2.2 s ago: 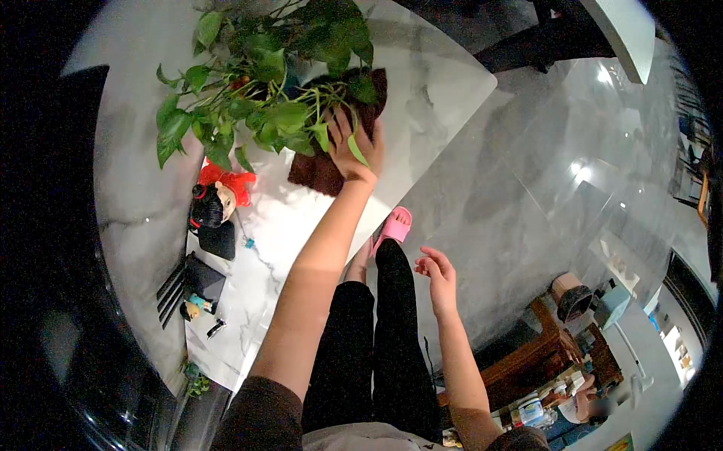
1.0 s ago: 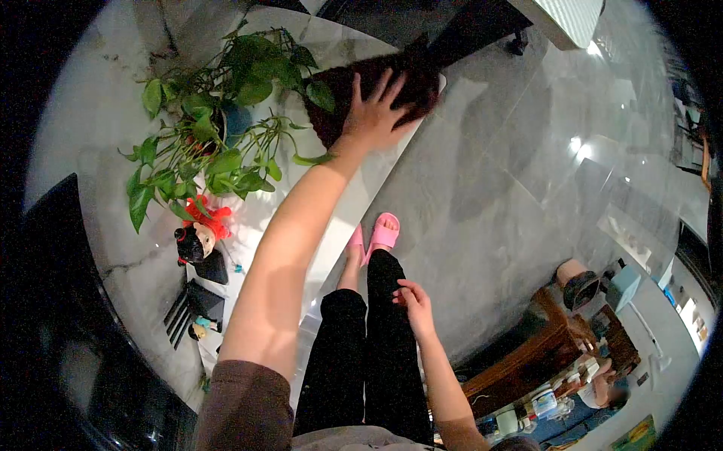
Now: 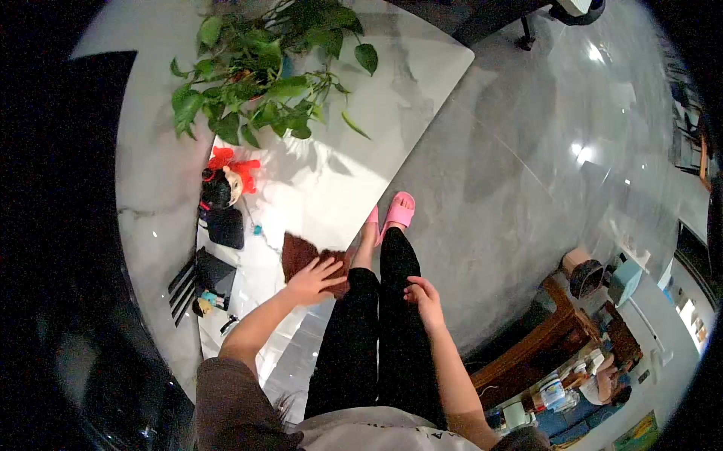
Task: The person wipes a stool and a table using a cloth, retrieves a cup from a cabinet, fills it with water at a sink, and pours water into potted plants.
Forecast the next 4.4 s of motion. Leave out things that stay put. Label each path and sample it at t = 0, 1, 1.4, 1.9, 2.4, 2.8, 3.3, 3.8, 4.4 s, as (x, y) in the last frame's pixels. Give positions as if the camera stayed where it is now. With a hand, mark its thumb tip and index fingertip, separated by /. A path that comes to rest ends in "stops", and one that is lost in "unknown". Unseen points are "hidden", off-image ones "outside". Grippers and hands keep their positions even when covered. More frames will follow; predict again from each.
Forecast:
brown cloth: (315, 265) outside hidden hidden hidden hidden hidden hidden outside
right hand: (415, 285)/(408, 278) outside unknown

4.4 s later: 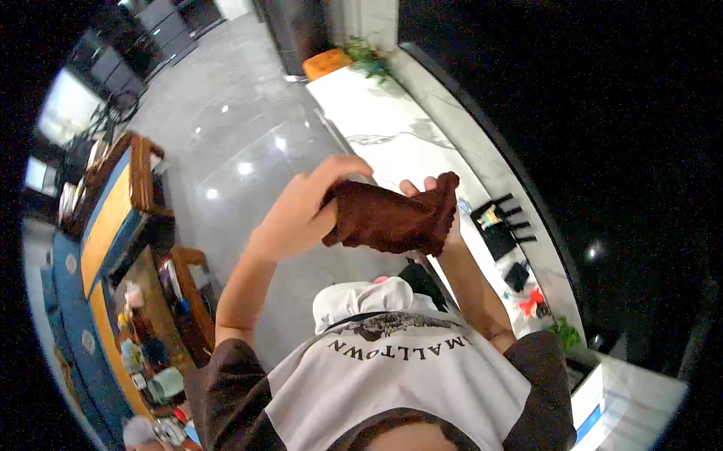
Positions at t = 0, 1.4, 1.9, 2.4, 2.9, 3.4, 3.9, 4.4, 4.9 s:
brown cloth: (393, 218) (276, 57) (213, 49) (205, 35) (201, 12) outside outside outside outside
left hand: (324, 198)/(359, 169) (263, 72)/(275, 70) (211, 66)/(220, 59) (202, 44)/(207, 42) (203, 17)/(207, 18) outside outside outside outside
right hand: (446, 181)/(426, 184) (286, 52)/(270, 62) (221, 46)/(217, 51) (222, 30)/(221, 38) (233, 11)/(231, 14) outside/(225, 0) outside outside outside

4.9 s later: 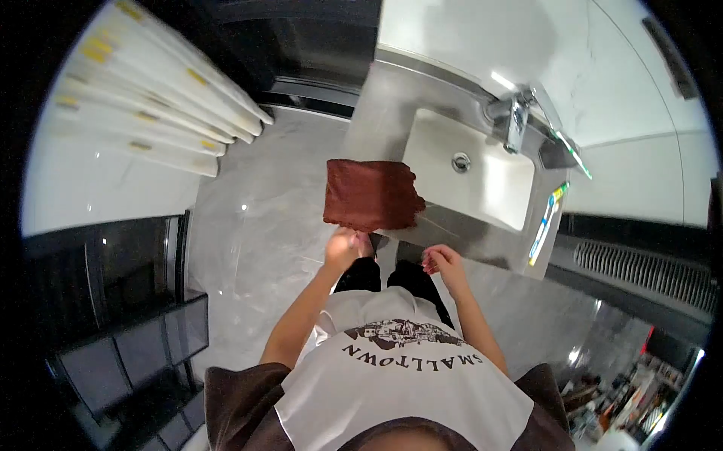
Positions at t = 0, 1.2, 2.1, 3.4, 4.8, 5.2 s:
translucent plastic cup: hidden (377, 245) hidden (467, 163) (445, 163) (458, 162)
dark gray cabinet door: hidden (351, 248) (329, 249) (400, 266) stops
left hand: (355, 237)/(356, 232) (350, 302)/(356, 297) (306, 299)/(314, 295) (483, 189)/(482, 148) (463, 172)/(466, 151) (476, 185)/(472, 154)
right hand: (432, 251)/(426, 248) (418, 374)/(416, 371) (368, 210)/(373, 198) (556, 120)/(558, 97) (549, 116)/(548, 93) (555, 114)/(550, 93)

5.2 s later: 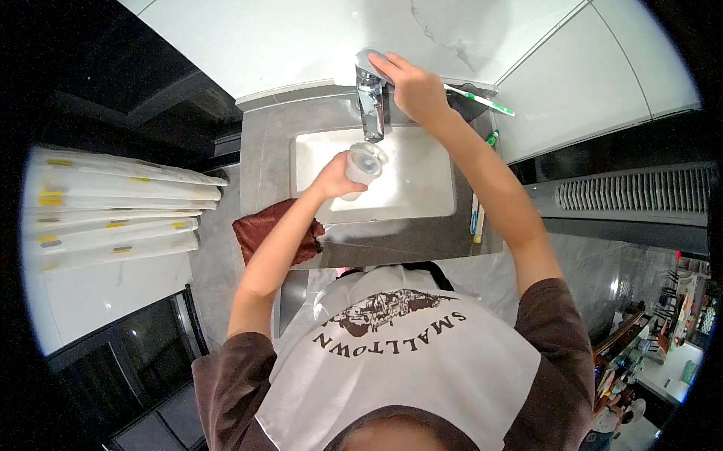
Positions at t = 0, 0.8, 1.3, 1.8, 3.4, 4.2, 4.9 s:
translucent plastic cup: (363, 166) (373, 169) (372, 174) (371, 173) hidden (389, 173) (539, 330)
chrome faucet handle: (374, 62) (371, 61) (370, 61) (375, 63) (373, 63) (385, 72) (385, 72)
left hand: (366, 189)/(356, 158) (381, 191)/(356, 156) stops

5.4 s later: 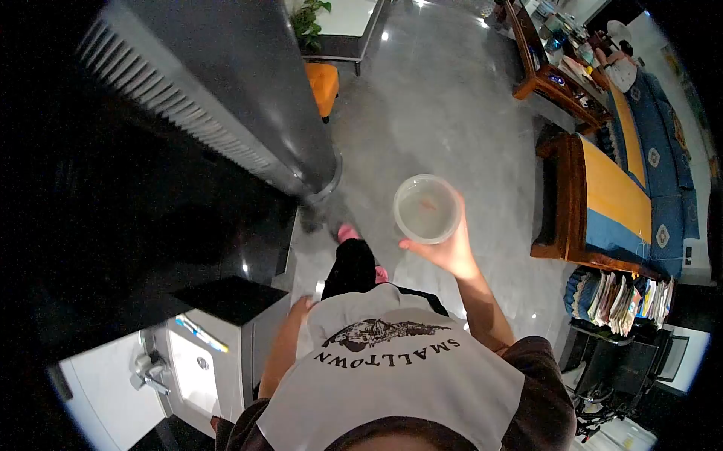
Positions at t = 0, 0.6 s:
translucent plastic cup: (427, 210) (431, 9)
left hand: (317, 302)/(310, 296) (326, 126)/(326, 131)
right hand: (398, 247)/(434, 183) (410, 20)/(433, 3)

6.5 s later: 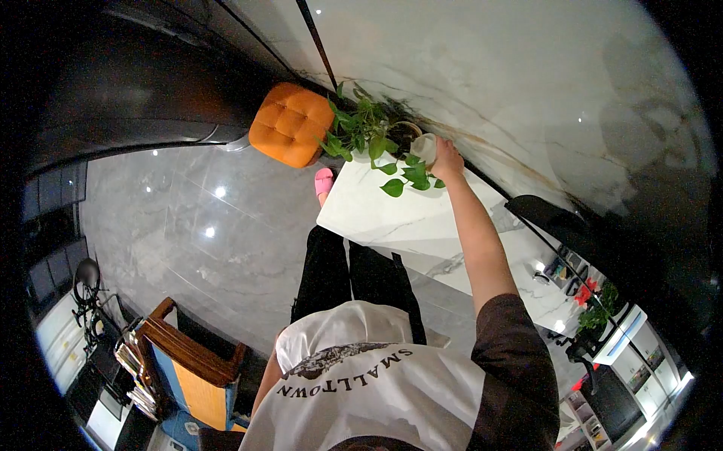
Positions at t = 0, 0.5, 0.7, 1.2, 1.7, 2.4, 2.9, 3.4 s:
translucent plastic cup: (425, 150) (448, 155) (458, 210) (455, 368) (474, 428) (512, 434) (546, 424) (585, 398)
right hand: (428, 169)/(438, 138) (430, 165)/(460, 144) (437, 216)/(474, 203) (436, 363)/(467, 367) (469, 422)/(480, 428) (514, 428)/(514, 435) (546, 419)/(545, 426) (584, 397)/(587, 397)

